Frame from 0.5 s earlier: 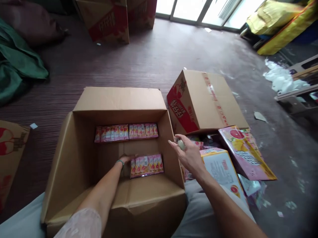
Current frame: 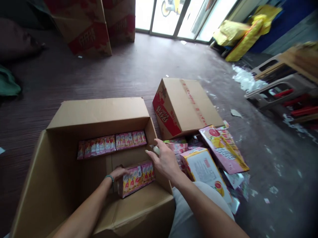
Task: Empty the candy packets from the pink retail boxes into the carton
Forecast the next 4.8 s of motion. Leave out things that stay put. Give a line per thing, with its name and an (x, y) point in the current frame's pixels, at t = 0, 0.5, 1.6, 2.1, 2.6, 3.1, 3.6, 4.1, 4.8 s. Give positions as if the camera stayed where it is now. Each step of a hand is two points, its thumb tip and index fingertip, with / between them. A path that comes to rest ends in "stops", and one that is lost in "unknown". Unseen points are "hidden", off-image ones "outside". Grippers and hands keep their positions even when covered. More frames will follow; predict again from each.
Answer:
pink grapefruit candy box: (138, 179) (113, 186) (115, 230) (121, 176) (137, 181) (137, 181) (137, 181) (137, 181) hidden
pink grapefruit candy box: (131, 139) (131, 139) (131, 139) (131, 139) (131, 139) (133, 141) (135, 159) (125, 162) outside
small pale green knife: (156, 150) (174, 151) hidden (158, 164) (159, 148) (156, 150) (154, 151) (157, 146) hidden
left hand: (131, 173)/(128, 174) (94, 209)/(88, 181) outside (105, 195)/(102, 176) unknown
right hand: (150, 150)/(154, 140) (175, 152)/(168, 148) (139, 227)/(138, 224) (167, 168)/(163, 171) (161, 149)/(160, 156) (158, 150)/(159, 157) (157, 151)/(156, 157) (160, 151)/(159, 156) outside

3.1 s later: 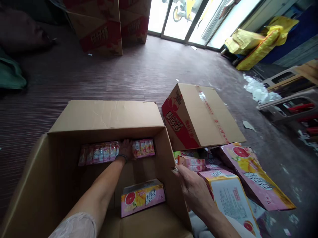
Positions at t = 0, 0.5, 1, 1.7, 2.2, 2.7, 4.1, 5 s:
pink grapefruit candy box: (139, 149) (141, 171) (137, 178) outside outside hidden (151, 203) (151, 203)
pink grapefruit candy box: (99, 153) (99, 153) (99, 153) (99, 153) (99, 153) (99, 153) (101, 173) outside
left hand: (134, 159)/(133, 141) (129, 180)/(132, 166) (119, 206)/(114, 183) outside outside unknown
right hand: (178, 171)/(178, 180) (176, 172)/(175, 180) (185, 176)/(181, 182) outside outside (202, 204)/(194, 203) (175, 177)/(175, 184) unknown

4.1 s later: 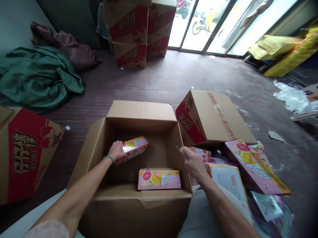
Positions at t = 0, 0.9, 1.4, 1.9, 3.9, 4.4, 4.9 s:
pink grapefruit candy box: (130, 149) (154, 230) (156, 224) (147, 229) (153, 216) (132, 182) (138, 162)
small pale green knife: (180, 149) hidden hidden (141, 234) hidden hidden hidden
left hand: (125, 154)/(123, 147) outside/(124, 226) outside/(127, 222) outside/(136, 210) unknown
right hand: (182, 152)/(182, 157) outside (194, 206)/(189, 200) (136, 229)/(144, 212) (158, 230)/(173, 205) (144, 140)/(143, 150) unknown

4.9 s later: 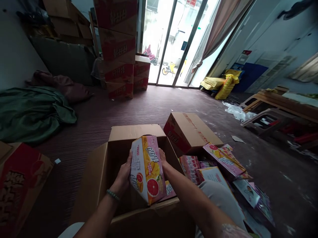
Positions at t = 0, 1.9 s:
pink grapefruit candy box: (148, 169) (132, 161)
left hand: (134, 154)/(139, 159) (119, 155)/(116, 161)

